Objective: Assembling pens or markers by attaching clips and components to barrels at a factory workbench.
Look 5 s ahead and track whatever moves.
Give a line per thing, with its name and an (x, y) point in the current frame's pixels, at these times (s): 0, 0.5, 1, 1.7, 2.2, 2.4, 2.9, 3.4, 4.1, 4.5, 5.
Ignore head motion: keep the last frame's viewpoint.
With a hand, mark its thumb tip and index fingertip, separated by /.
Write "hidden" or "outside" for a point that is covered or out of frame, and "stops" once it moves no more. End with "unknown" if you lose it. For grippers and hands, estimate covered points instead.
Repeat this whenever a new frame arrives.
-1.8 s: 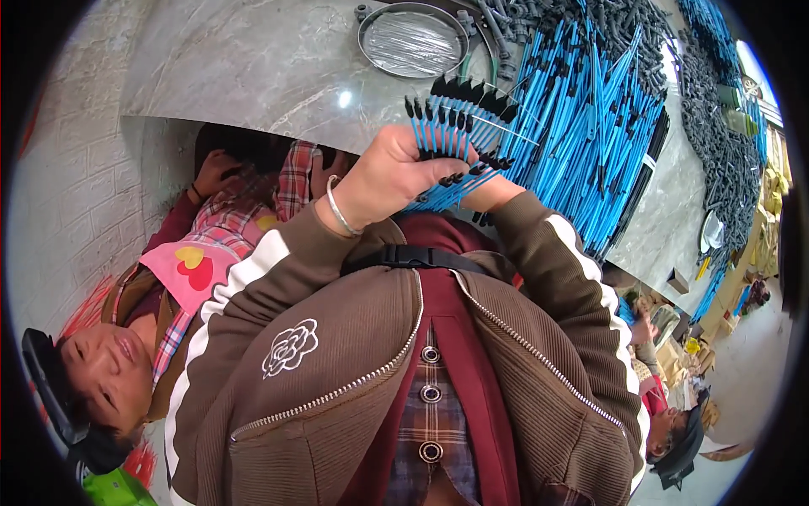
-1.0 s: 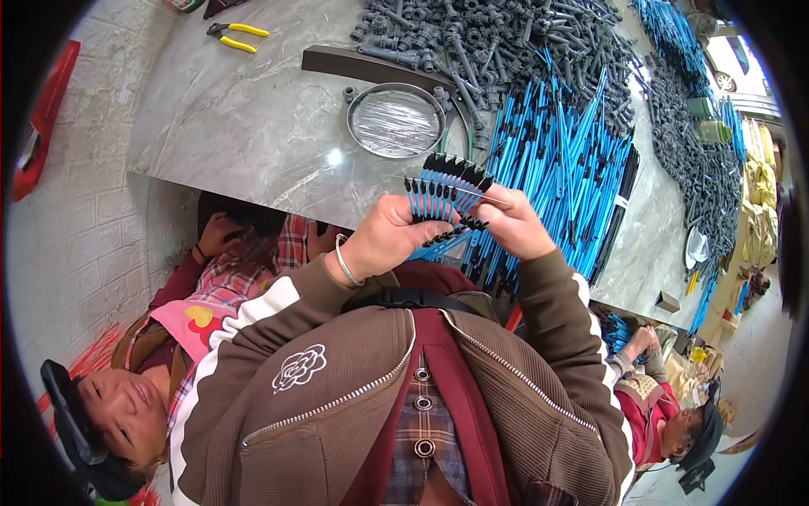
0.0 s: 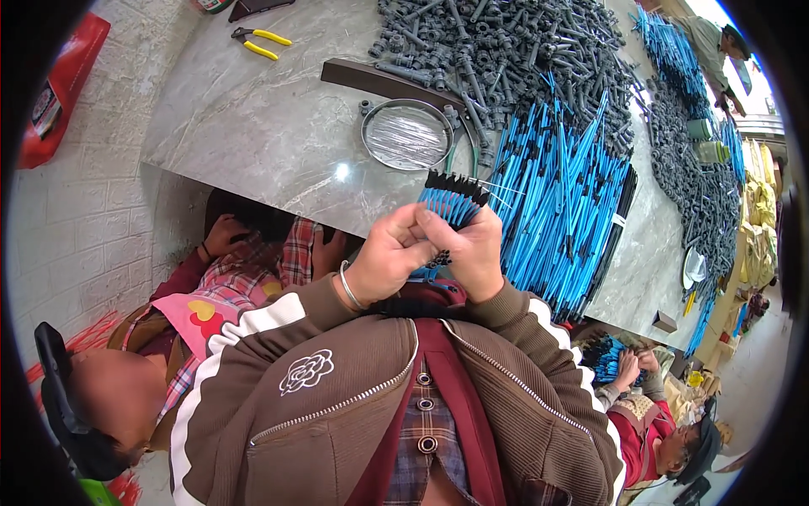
bundle of blue ribs with black tips: (449, 214) (433, 216) (424, 210) (426, 208) (423, 214) (423, 213) (424, 213) (414, 209) (395, 218) stops
grey plastic threaded fitting: hidden hidden hidden hidden hidden hidden hidden (365, 131) (345, 160) (349, 166) (347, 167)
left hand: (437, 244)/(446, 210) (395, 203)/(382, 175) (403, 160)/(404, 163) (401, 234)/(395, 210) (364, 194)/(365, 182) (348, 116)/(346, 107) (384, 51)/(376, 36) (355, 139)/(369, 100) (322, 168)/(337, 126) (327, 171)/(339, 132) (330, 175)/(340, 137)
right hand: (422, 215)/(430, 206) (417, 209)/(424, 200) (412, 205)/(422, 192) (411, 205)/(416, 194) (424, 203)/(419, 203) (417, 209)/(417, 202) (413, 211)/(419, 202) (409, 203)/(406, 198) (381, 219)/(386, 203) (388, 213)/(388, 206) (388, 213)/(384, 208)

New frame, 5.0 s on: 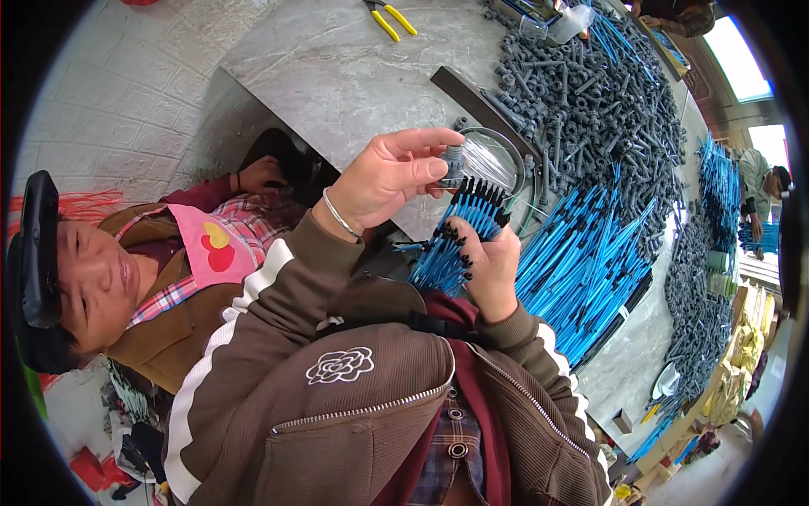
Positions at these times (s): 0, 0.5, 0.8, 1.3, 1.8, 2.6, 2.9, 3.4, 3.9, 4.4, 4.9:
bundle of blue ribs with black tips: (458, 233) (445, 256) (442, 268) (443, 269) (439, 280) (436, 280) (432, 273) (432, 264) (436, 270) (428, 274) (428, 273)
grey plastic threaded fitting: (453, 166) (441, 193) (434, 213) (435, 214) (427, 226) (418, 234) (412, 230) (418, 215) (419, 219) (414, 225) (413, 230)
left hand: (436, 165)/(457, 138) (420, 196)/(443, 166) (421, 243)/(438, 190) (425, 248)/(432, 189) (423, 260)/(423, 204) (413, 260)/(418, 213) (424, 268)/(417, 211) (423, 243)/(410, 198) (426, 249)/(412, 199) (416, 252)/(407, 205) (413, 261)/(408, 208)
right hand: (459, 222)/(455, 217) (441, 246)/(443, 238) (439, 257)/(444, 249) (434, 263)/(442, 252) (428, 275)/(439, 262) (422, 272)/(434, 264) (416, 267)/(426, 259) (420, 259)/(429, 250) (422, 264)/(432, 254) (416, 266)/(430, 258) (414, 268)/(423, 256)

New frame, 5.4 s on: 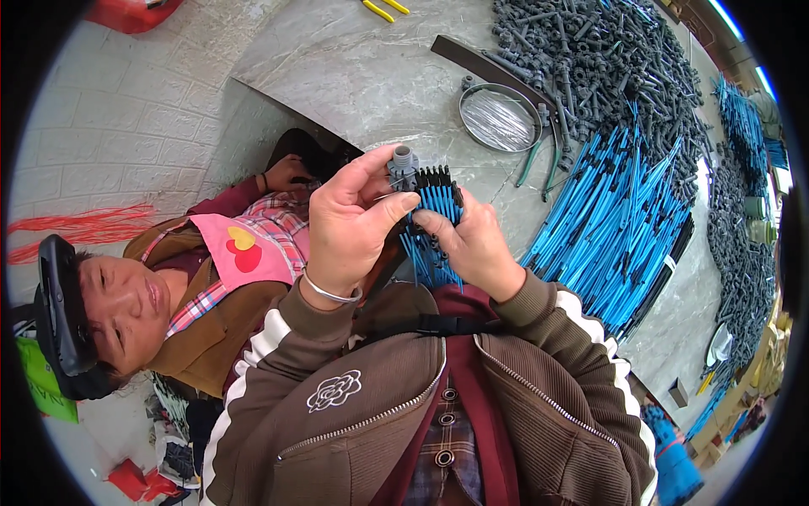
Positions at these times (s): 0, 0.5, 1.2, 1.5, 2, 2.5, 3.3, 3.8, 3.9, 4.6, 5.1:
bundle of blue ribs with black tips: (432, 219) (425, 219) (441, 216) (442, 218) (444, 222) (445, 224) (429, 221) (423, 221) (422, 225) (409, 238) (395, 243)
grey plastic threaded fitting: (403, 167) (390, 171) (412, 163) (410, 165) (419, 170) (417, 173) (403, 172) (400, 168) (397, 172) (383, 190) (364, 199)
left hand: (413, 201)/(398, 146) (405, 200)/(386, 156) (414, 194)/(407, 150) (407, 196)/(402, 153) (405, 199)/(410, 156) (420, 201)/(407, 158) (408, 200)/(401, 155) (403, 191)/(395, 153) (401, 198)/(397, 160) (381, 217)/(374, 177) (365, 223)/(357, 185)

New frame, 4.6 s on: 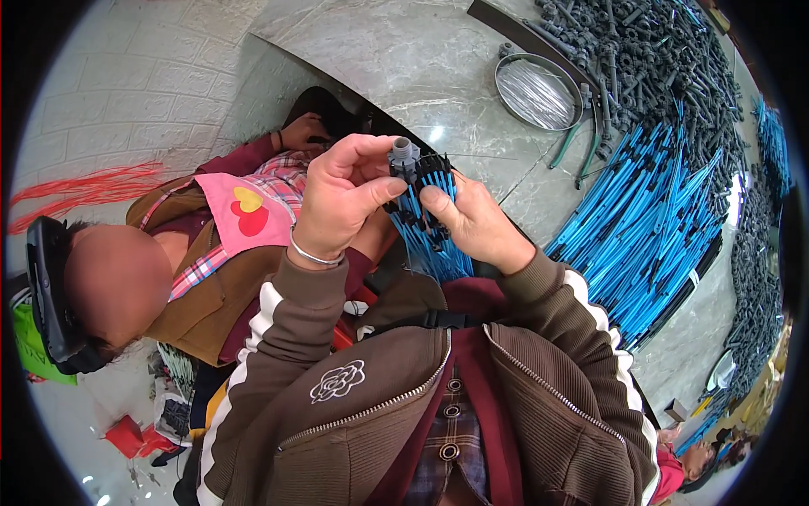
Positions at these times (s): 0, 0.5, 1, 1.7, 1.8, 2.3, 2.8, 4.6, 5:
bundle of blue ribs with black tips: (427, 213) (412, 218) (407, 217) (428, 208) (434, 205) (456, 196) (454, 188) (464, 170) (462, 173)
grey plastic threaded fitting: (403, 157) (381, 165) (373, 167) (411, 155) (421, 149) (444, 135) (447, 124) (476, 70) (476, 70)
left hand: (398, 188)/(394, 141) (379, 193)/(374, 149) (371, 198)/(365, 152) (409, 180)/(411, 131) (417, 178)/(421, 130) (438, 158)/(443, 120) (442, 147)/(450, 110) (478, 144)/(490, 136) (488, 146)/(497, 139)
right hand: (418, 191)/(431, 197) (404, 193)/(413, 188) (396, 189)/(407, 192) (420, 186)/(432, 177) (426, 198)/(434, 167) (430, 189)/(450, 159) (443, 169)/(449, 158) (463, 151)/(464, 148) (457, 159)/(461, 143)

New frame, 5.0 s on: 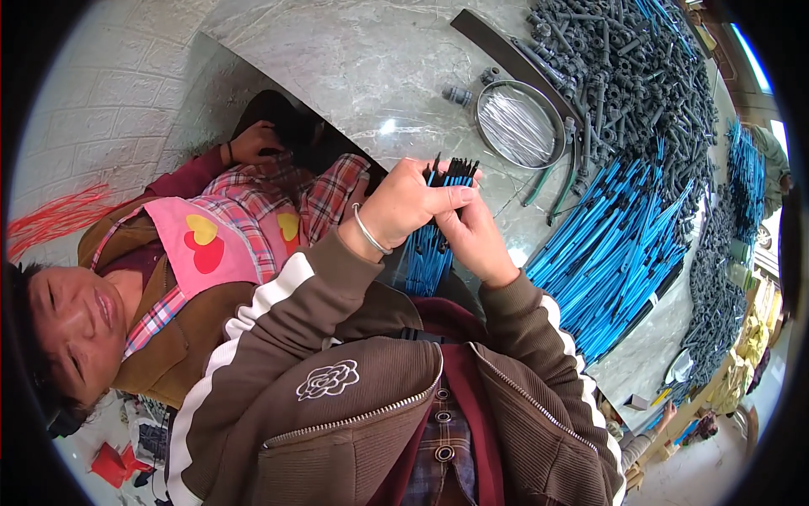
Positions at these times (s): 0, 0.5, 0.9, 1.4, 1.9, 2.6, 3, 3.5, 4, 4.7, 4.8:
bundle of blue ribs with black tips: (437, 218) (444, 220) (454, 229) (463, 244) (483, 254) (486, 258) (491, 259) (488, 264) (491, 271) (499, 284) (500, 282)
left hand: (470, 193)/(478, 182) (476, 198)/(481, 195) (493, 209)/(494, 209) (505, 227)/(501, 230) (525, 241)/(518, 239) (521, 249)/(518, 242) (527, 255)/(527, 251) (526, 259)/(528, 253) (531, 266)/(530, 260) (543, 275)/(547, 272) (542, 274)/(546, 273)
right hand: (432, 201)/(435, 180) (463, 229)/(485, 228) (531, 162)/(530, 155) (506, 199)/(499, 193) (531, 210)/(531, 202) (529, 209)/(531, 203) (543, 237)/(539, 225) (538, 250)/(538, 234) (544, 251)/(545, 236) (558, 258)/(564, 255) (559, 258)/(564, 254)

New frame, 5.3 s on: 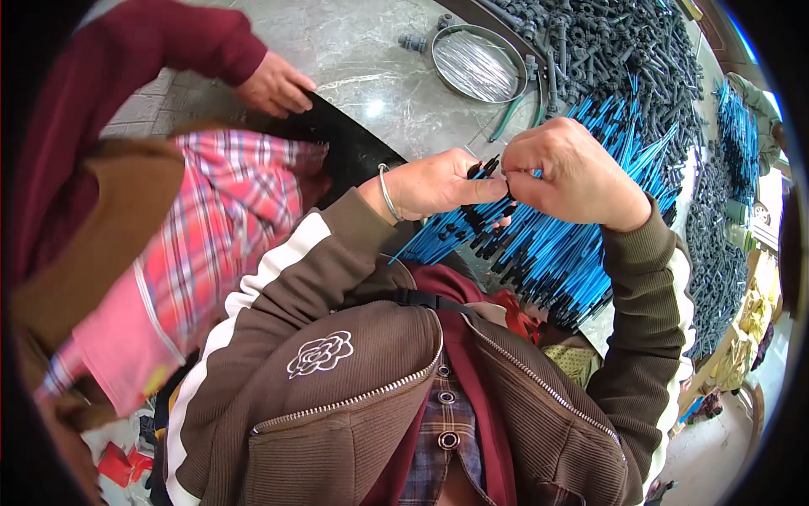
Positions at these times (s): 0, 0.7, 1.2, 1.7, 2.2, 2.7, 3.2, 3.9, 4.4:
bundle of blue ribs with black tips: (465, 210) (466, 200) (463, 186) (459, 174) (454, 180) (435, 173) (427, 161) (421, 204) (458, 304)
left hand: (506, 190)/(509, 210) (502, 179)/(511, 193) (499, 166)/(508, 181) (503, 153)/(504, 165) (499, 153)/(501, 163) (478, 144)/(484, 151) (473, 136)/(479, 149) (472, 195)/(475, 205) (503, 299)/(503, 305)
right hand: (522, 179)/(531, 179) (513, 165)/(515, 165) (510, 149)/(504, 144) (506, 143)/(506, 126) (492, 130)/(506, 118) (462, 123)/(477, 127) (469, 117)/(471, 116) (468, 173)/(485, 159) (506, 284)/(514, 282)

